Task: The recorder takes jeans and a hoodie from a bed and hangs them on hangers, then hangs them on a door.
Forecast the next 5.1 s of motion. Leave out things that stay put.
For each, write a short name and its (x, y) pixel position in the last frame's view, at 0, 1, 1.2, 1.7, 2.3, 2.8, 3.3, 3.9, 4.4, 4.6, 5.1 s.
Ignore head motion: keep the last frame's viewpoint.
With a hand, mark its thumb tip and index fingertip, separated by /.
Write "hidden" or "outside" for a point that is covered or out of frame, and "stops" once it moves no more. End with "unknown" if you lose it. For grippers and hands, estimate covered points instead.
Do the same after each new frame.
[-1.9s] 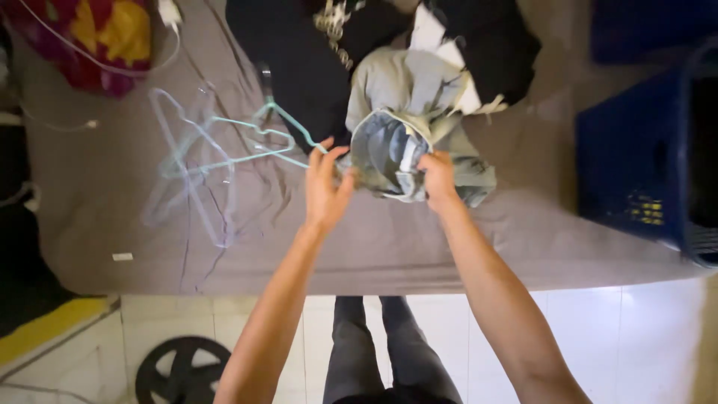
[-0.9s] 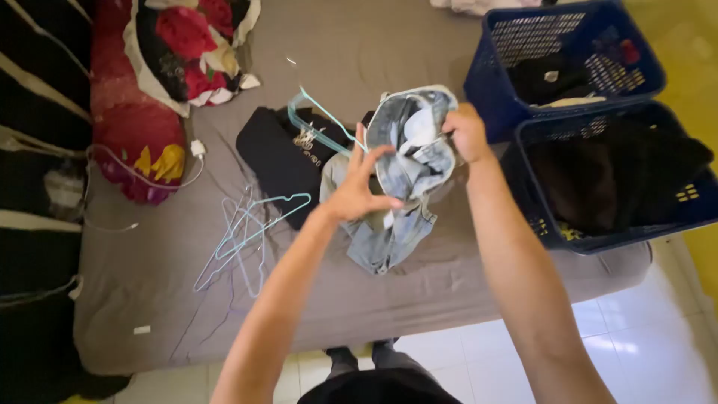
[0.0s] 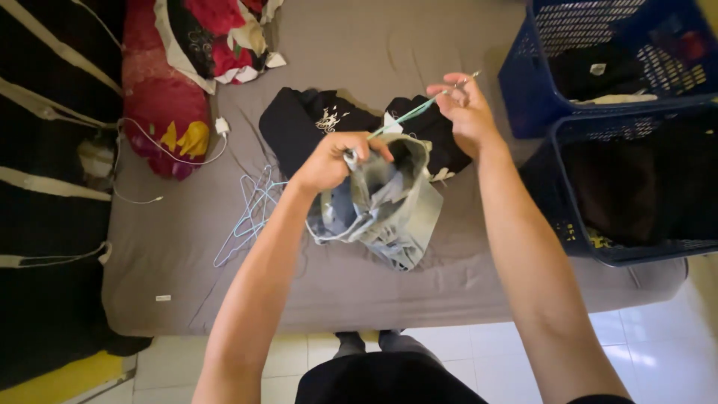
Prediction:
light-wash denim jeans: (379, 202) (380, 189) (372, 188) (377, 192) (378, 184) (382, 184) (417, 174) (417, 190) (414, 190) (423, 186) (421, 186)
mint green hanger: (406, 116) (384, 124) (376, 168) (379, 166) (381, 187) (378, 152) (439, 100) (426, 131) (423, 134) (445, 125) (449, 127)
left hand: (363, 166)/(362, 160) (332, 139)/(350, 111) (326, 142)/(350, 116) (336, 148)/(365, 122) (337, 138)/(357, 111) (345, 140)/(353, 108) (364, 163)/(362, 143) (350, 112)/(343, 108) (353, 120)/(346, 108) (372, 132)/(362, 99) (365, 131)/(363, 121)
right hand: (438, 97)/(445, 75) (445, 64)/(432, 68) (404, 89)/(395, 93) (421, 104)/(413, 106) (404, 123)/(400, 92) (424, 90)/(415, 68) (523, 46)/(521, 10) (454, 110)/(444, 97) (443, 112)/(432, 94) (473, 98)/(460, 80) (490, 89)/(482, 85)

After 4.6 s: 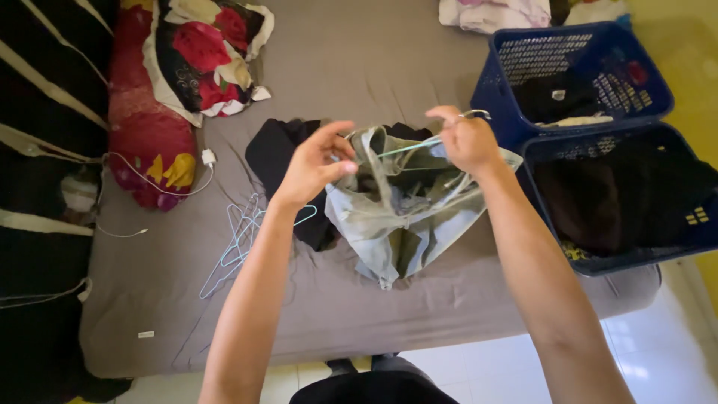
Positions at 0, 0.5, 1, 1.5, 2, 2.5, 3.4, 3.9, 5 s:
light-wash denim jeans: (404, 211) (402, 211) (385, 207) (385, 205) (358, 184) (356, 179) (352, 187) (358, 189) (358, 164)
mint green hanger: (421, 154) (425, 155) (401, 168) (410, 151) (376, 120) (353, 92) (372, 117) (409, 107) (362, 10)
left hand: (353, 162)/(343, 132) (346, 160)/(344, 151) (340, 133)/(339, 122) (354, 158)/(332, 153) (273, 95)/(265, 95) (223, 75)/(228, 81) (243, 86)/(236, 84) (257, 128)/(244, 98) (219, 66)/(213, 61)
right hand: (444, 128)/(432, 113) (460, 121)/(452, 117) (414, 146)/(415, 142) (422, 127)/(423, 114) (473, 121)/(473, 117) (500, 109)/(492, 101) (459, 127)/(456, 120) (485, 115)/(484, 112) (537, 38)/(530, 31)

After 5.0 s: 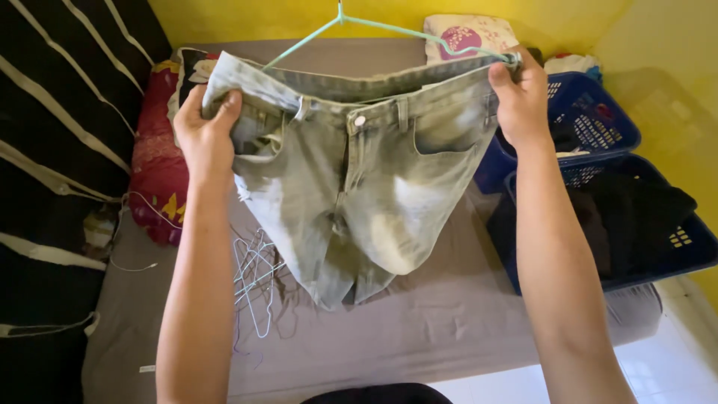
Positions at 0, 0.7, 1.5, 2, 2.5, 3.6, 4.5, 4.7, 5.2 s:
light-wash denim jeans: (353, 180) (354, 187) (361, 244) (369, 245) (365, 247) (414, 278) outside outside outside
mint green hanger: (353, 54) (367, 69) (390, 142) (395, 154) (372, 147) (433, 163) (287, 331) outside hidden
left hand: (238, 99)/(233, 96) (221, 98)/(216, 102) (211, 171)/(204, 170) (244, 181)/(246, 174) (224, 185)/(230, 184) (228, 202)/(241, 197) outside outside unknown
right hand: (496, 70)/(492, 67) (505, 96)/(504, 98) (500, 158)/(494, 165) (502, 171)/(503, 165) (537, 142)/(523, 139) (631, 156)/(640, 143) (498, 253)/(517, 249) (367, 293)/(378, 282) outside

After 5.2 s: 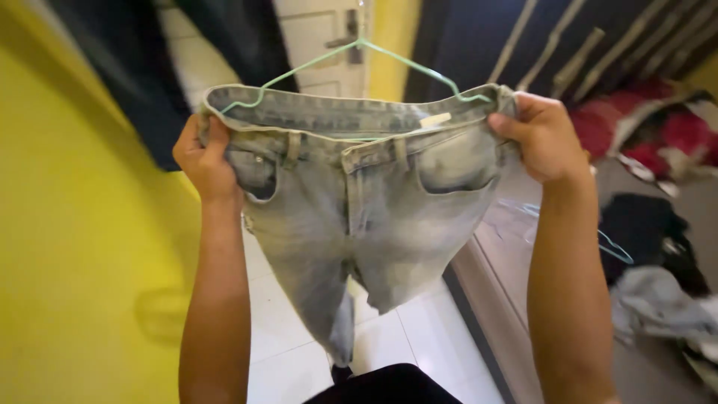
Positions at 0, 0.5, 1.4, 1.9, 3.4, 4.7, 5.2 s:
light-wash denim jeans: (353, 208) (228, 209) (155, 52) outside (166, 104) hidden hidden
mint green hanger: (359, 92) (146, 83) outside outside hidden hidden hidden
left hand: (218, 113)/(222, 114) outside outside outside (316, 164)/(308, 140) (568, 370)/(580, 357) (584, 366)/(598, 359)
right hand: (491, 117)/(488, 109) (302, 110)/(293, 97) outside outside (341, 144)/(354, 120) (588, 396)/(616, 400) (609, 402)/outside

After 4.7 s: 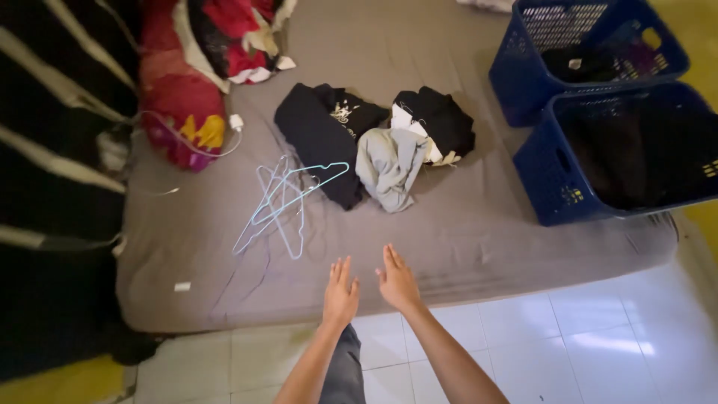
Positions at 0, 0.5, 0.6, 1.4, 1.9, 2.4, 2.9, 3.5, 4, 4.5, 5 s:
mint green hanger: (297, 187) (297, 187) (297, 187) (303, 140) (306, 137) (328, 134) (326, 134) (402, 135) (436, 189) (440, 211) (440, 211)
tangled pair of pale blue hangers: (273, 213) (273, 213) (273, 213) (282, 203) (337, 199) (314, 200) (324, 216) (298, 258) (305, 263) stops
light grey zip hoodie: (390, 166) (390, 166) (382, 167) (375, 169) (373, 157) (373, 157) (373, 157) (373, 157) (388, 157) (390, 149) (382, 147)
left hand: (355, 278)/(346, 255) (347, 217)/(345, 200) (342, 207)/(341, 192) (298, 170)/(299, 168) (311, 149)/(311, 147) (339, 195)/(325, 175) (336, 189)/(329, 179) (331, 208)/(320, 194) (389, 212)/(383, 195) (384, 194)/(374, 183) (355, 143)/(371, 151)
right hand: (378, 268)/(387, 244) (377, 214)/(383, 205) (379, 205)/(387, 202) (388, 190)/(393, 187) (338, 188)/(334, 175) (344, 180)/(337, 179) (349, 174)/(347, 171) (398, 168)/(391, 169) (425, 209)/(419, 214) (427, 224)/(434, 227) (376, 171)/(382, 159)

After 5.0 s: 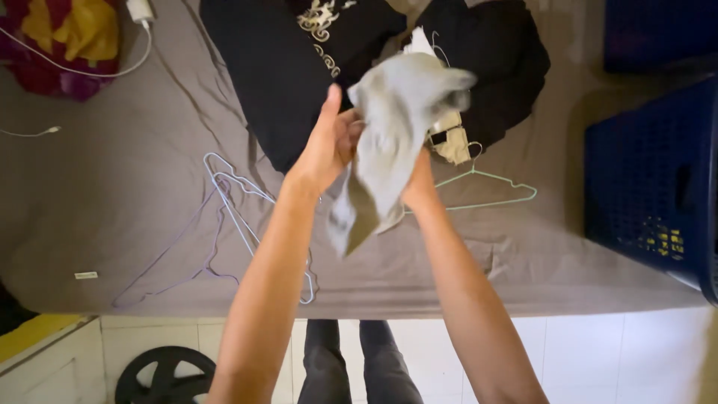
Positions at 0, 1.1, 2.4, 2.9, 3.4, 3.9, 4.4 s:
light grey zip hoodie: (393, 140) (290, 112) (409, 346) (436, 354) (382, 140) (388, 125) (365, 132)
left hand: (337, 93)/(373, 101) (317, 186)/(302, 161) unknown
right hand: (375, 155)/(391, 126) (359, 201)/(376, 159) outside outside (412, 8)/outside (402, 154)/(418, 117) (397, 148)/(385, 132)

